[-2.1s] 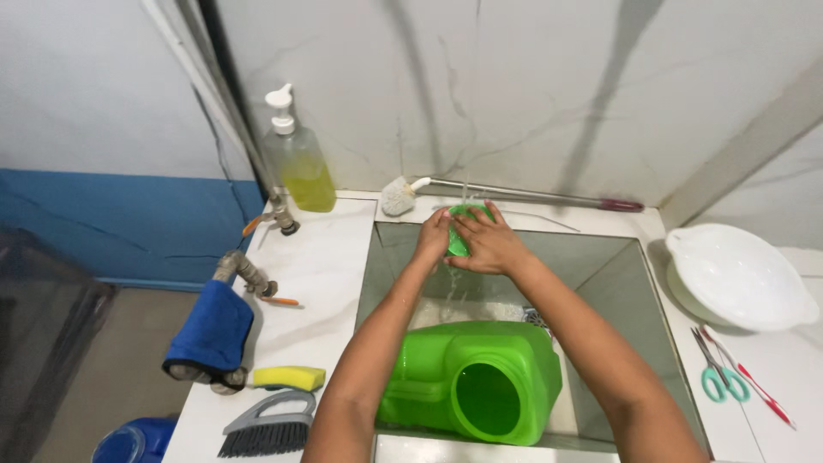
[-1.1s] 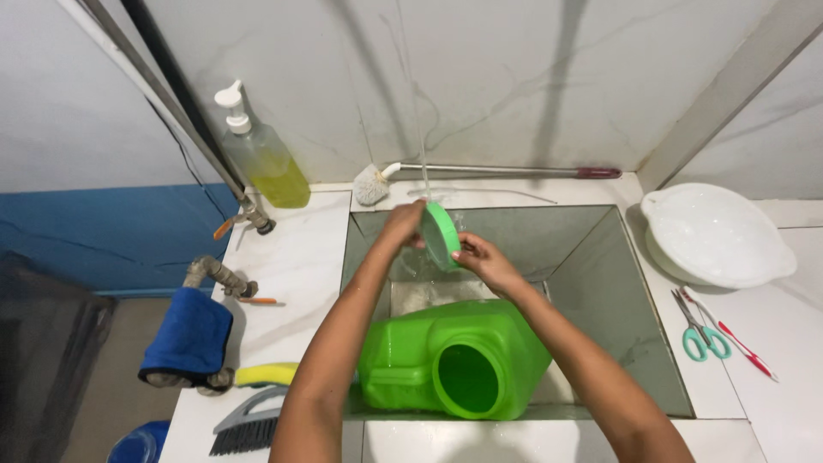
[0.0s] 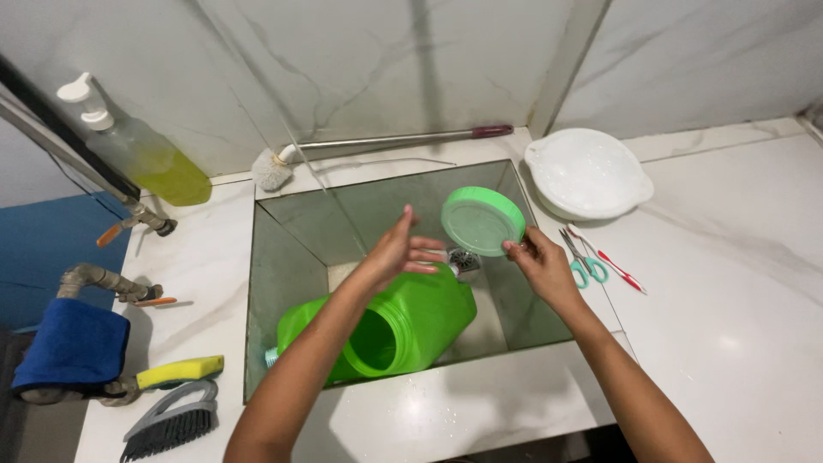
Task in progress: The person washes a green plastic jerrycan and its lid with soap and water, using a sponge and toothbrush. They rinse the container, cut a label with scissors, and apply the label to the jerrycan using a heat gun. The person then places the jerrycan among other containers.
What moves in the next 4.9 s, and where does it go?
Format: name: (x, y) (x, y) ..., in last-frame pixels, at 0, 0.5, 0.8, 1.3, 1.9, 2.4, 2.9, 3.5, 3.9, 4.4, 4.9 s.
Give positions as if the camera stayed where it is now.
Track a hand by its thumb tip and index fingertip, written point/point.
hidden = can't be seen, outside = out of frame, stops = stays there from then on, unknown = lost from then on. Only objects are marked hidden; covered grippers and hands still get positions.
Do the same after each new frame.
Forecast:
green plastic jerrycan: (383, 324) (383, 324) (383, 324) (383, 324) (383, 324) (383, 324) (383, 324) (383, 324) (383, 324) (388, 324) (391, 278)
round green lid: (484, 221) (482, 247) (496, 236) (503, 224) (495, 204) (485, 207) (461, 187) (359, 164) (522, 228) (717, 316) (715, 320)
red and white toothbrush: (607, 260) (607, 260) (606, 252) (549, 214) (535, 198) (523, 195) (458, 251) (581, 248) (591, 257) stops
left hand: (404, 213)/(418, 219) (448, 228)/(445, 203) (469, 209)/(469, 192) (493, 209)/(499, 188) (479, 201)/(479, 179) (470, 197)/(472, 181) (422, 161)/(425, 154) (340, 168)/(337, 162) (507, 255)/(514, 241) (329, 324)/(338, 305) (350, 284)/(332, 273)
right hand: (507, 249)/(512, 239) (578, 254)/(579, 236) (618, 260)/(615, 251) (574, 244)/(549, 215) (536, 212)/(535, 206) (534, 215)/(530, 197) (468, 257)/(458, 261) (576, 257)/(583, 238) (554, 237)/(541, 228) (680, 316)/(689, 297) (206, 338)/(210, 304)

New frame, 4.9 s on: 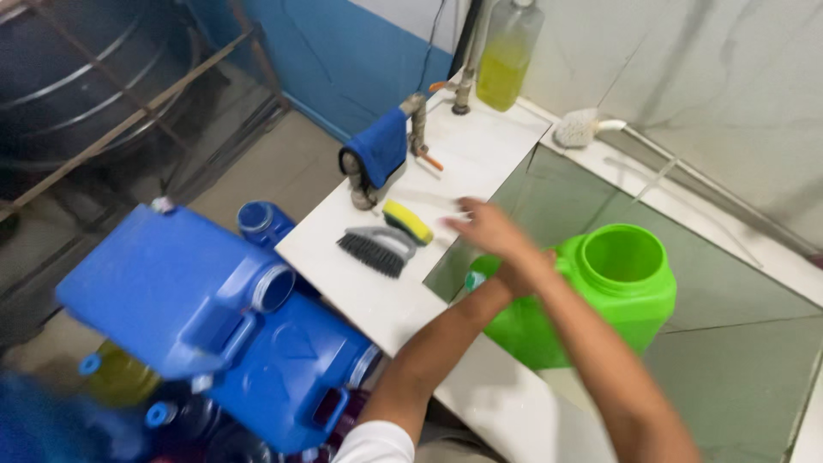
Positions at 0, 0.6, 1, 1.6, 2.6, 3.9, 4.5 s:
green plastic jerrycan: (581, 302) (589, 286) (614, 304) (632, 328) (588, 296) (541, 284) (556, 294)
yellow and green sponge: (408, 223) (778, 259) outside (677, 288) hidden (555, 319) (585, 269)
white and blue plastic cap seal: (475, 280) hidden hidden (571, 311) (524, 312) (455, 294) hidden
left hand: (565, 281)/(555, 259) (607, 261)/(590, 243) (626, 281)/(611, 262) (663, 331)/(646, 306) (575, 247)/(549, 248) (496, 229)/(475, 238) (515, 241)/(496, 247)
right hand: (447, 224)/(462, 201) (799, 274)/(813, 271) outside (685, 285)/(691, 272) (601, 255)/(600, 247) (550, 317)/(568, 299) (568, 280)/(597, 266)

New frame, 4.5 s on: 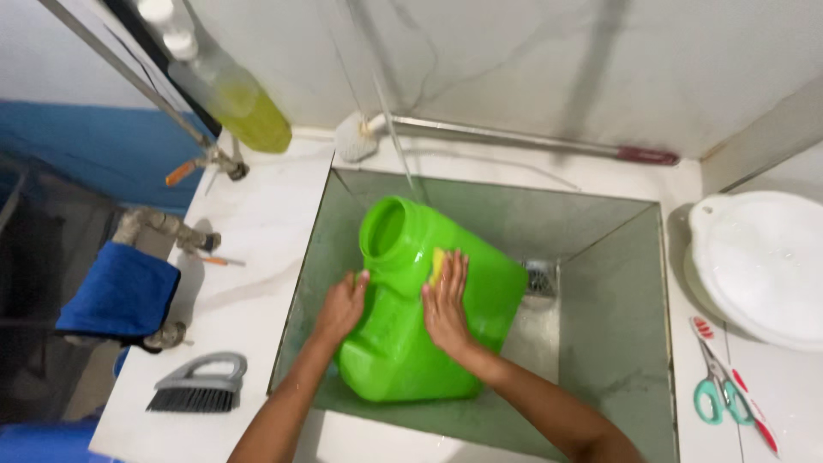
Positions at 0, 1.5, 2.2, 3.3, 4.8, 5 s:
green plastic jerrycan: (427, 306) (440, 308) (406, 307) (406, 312) (424, 313) (437, 311)
yellow and green sponge: (441, 266) hidden (420, 295) (490, 266) (416, 273) (506, 281)
white and blue plastic cap seal: hidden (494, 229) (347, 224) (346, 226) (345, 225) (352, 228)
left hand: (363, 276)/(355, 286) (459, 287)/(448, 258) (345, 264)/(344, 263) (341, 268)/(339, 267) (361, 248)/(349, 238) (386, 249)/(368, 231)
right hand: (431, 286)/(449, 258) (517, 250)/(514, 249) (416, 303)/(417, 282) (484, 262)/(482, 263) (421, 276)/(408, 259) (516, 283)/(510, 266)

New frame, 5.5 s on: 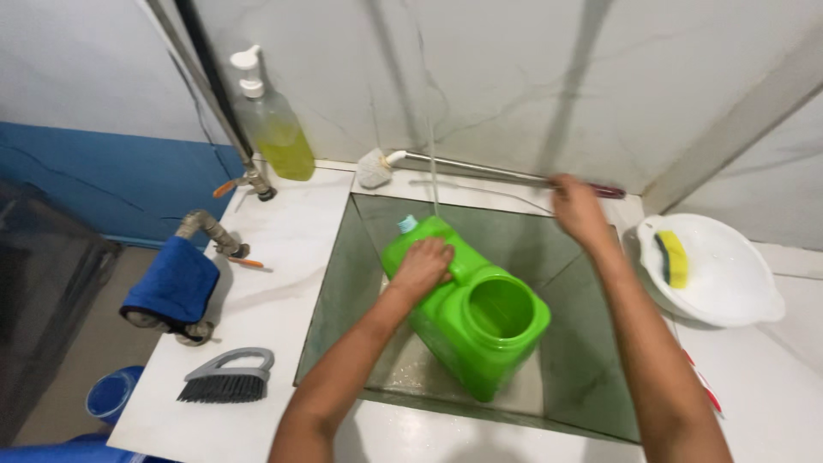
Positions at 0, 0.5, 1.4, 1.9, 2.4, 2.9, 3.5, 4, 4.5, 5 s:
green plastic jerrycan: (465, 306) (459, 301) (444, 292) (448, 300) (491, 300) (498, 302) (503, 303) (507, 301) (508, 298) (502, 316)
teal-handled scissors: (670, 365) (670, 365) (670, 365) (670, 365) (668, 367) (567, 409) (581, 415) (575, 397) (597, 369) (618, 340)
white and blue plastic cap seal: (408, 225) (379, 260) (357, 285) (373, 355) (502, 360) (523, 345) (534, 350) (537, 350) (556, 355) (560, 337)
left hand: (451, 276)/(450, 249) (453, 262)/(436, 244) (432, 256)/(413, 241) (436, 282)/(430, 286) (523, 276)/(522, 281) (542, 261)/(539, 268) (549, 265)/(547, 273) (550, 266)/(549, 273) (555, 265)/(554, 276) (550, 280)/(550, 286)
right hand: (551, 190)/(545, 180) (421, 188)/(418, 202) (421, 191)/(417, 202) (518, 246)/(518, 246) (660, 381)/(678, 382) (573, 410)/(559, 426) (598, 411)/(568, 433) (584, 392)/(555, 420) (578, 366)/(590, 357) (613, 351)/(629, 344)

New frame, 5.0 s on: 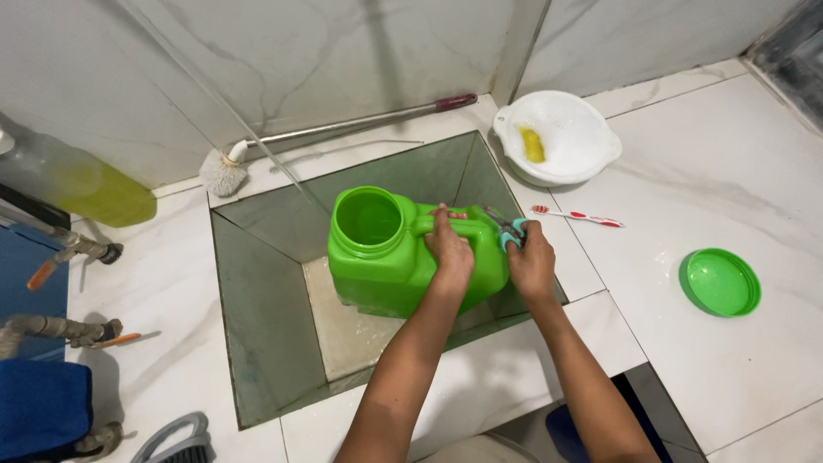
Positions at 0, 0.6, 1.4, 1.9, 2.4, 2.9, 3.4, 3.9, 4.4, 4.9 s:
green plastic jerrycan: (414, 255) (391, 255) (365, 266) (392, 259) (380, 248) (354, 264) (351, 271) (382, 255) (376, 265) (343, 273)
teal-handled scissors: (508, 229) (471, 250) (455, 221) (428, 167) (567, 228) (575, 259) stops
white and blue plastic cap seal: (475, 246) (471, 226) (419, 226) (432, 196) (450, 254) stops
orange valve lever: (44, 274) (44, 274) (44, 274) (44, 274) (44, 274) (44, 274) (44, 274) (31, 265) (25, 262) (25, 262)
left hand: (441, 202)/(442, 207) (389, 202)/(395, 208) (335, 218)/(344, 223) (399, 215)/(402, 219) (377, 229)/(364, 230) (327, 246)/(306, 251) (337, 254)/(318, 258) (32, 244)/(37, 231) (147, 225)/(137, 216) (315, 245)/(300, 256)
right hand: (513, 239)/(523, 227) (476, 257)/(480, 240) (434, 226)/(443, 218) (437, 174)/(447, 162) (566, 242)/(582, 227) (363, 164)/(365, 168) (257, 180)/(253, 181) (389, 177)/(384, 168) (376, 180)/(371, 171) (283, 179)/(281, 182)

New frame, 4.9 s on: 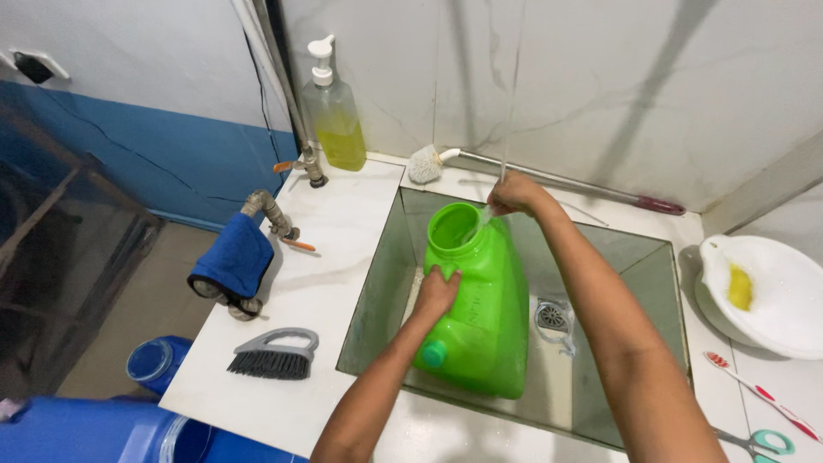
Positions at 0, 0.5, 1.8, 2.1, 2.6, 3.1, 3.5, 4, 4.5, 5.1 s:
green plastic jerrycan: (473, 302) (497, 281) (444, 202) (433, 227) (361, 200) (358, 165) (353, 188) (479, 239) (594, 251) (656, 220)
left hand: (467, 265)/(445, 266) (502, 248)/(488, 229) (365, 272)/(390, 277) (304, 298)/(335, 291) (221, 284)/(267, 277) (219, 265)/(263, 261) (222, 276)/(267, 265) (285, 231)/(302, 213) (752, 204)/(717, 123) (368, 199)/(393, 183)
right hand: (480, 199)/(476, 200) (473, 176)/(469, 182) (463, 110)/(467, 62) (447, 68)/(481, 47) (435, 47)/(470, 35) (458, 29)/(486, 21) (439, 40)/(466, 25) (574, 216)/(588, 185) (543, 280)/(552, 257) (547, 269)/(557, 244)

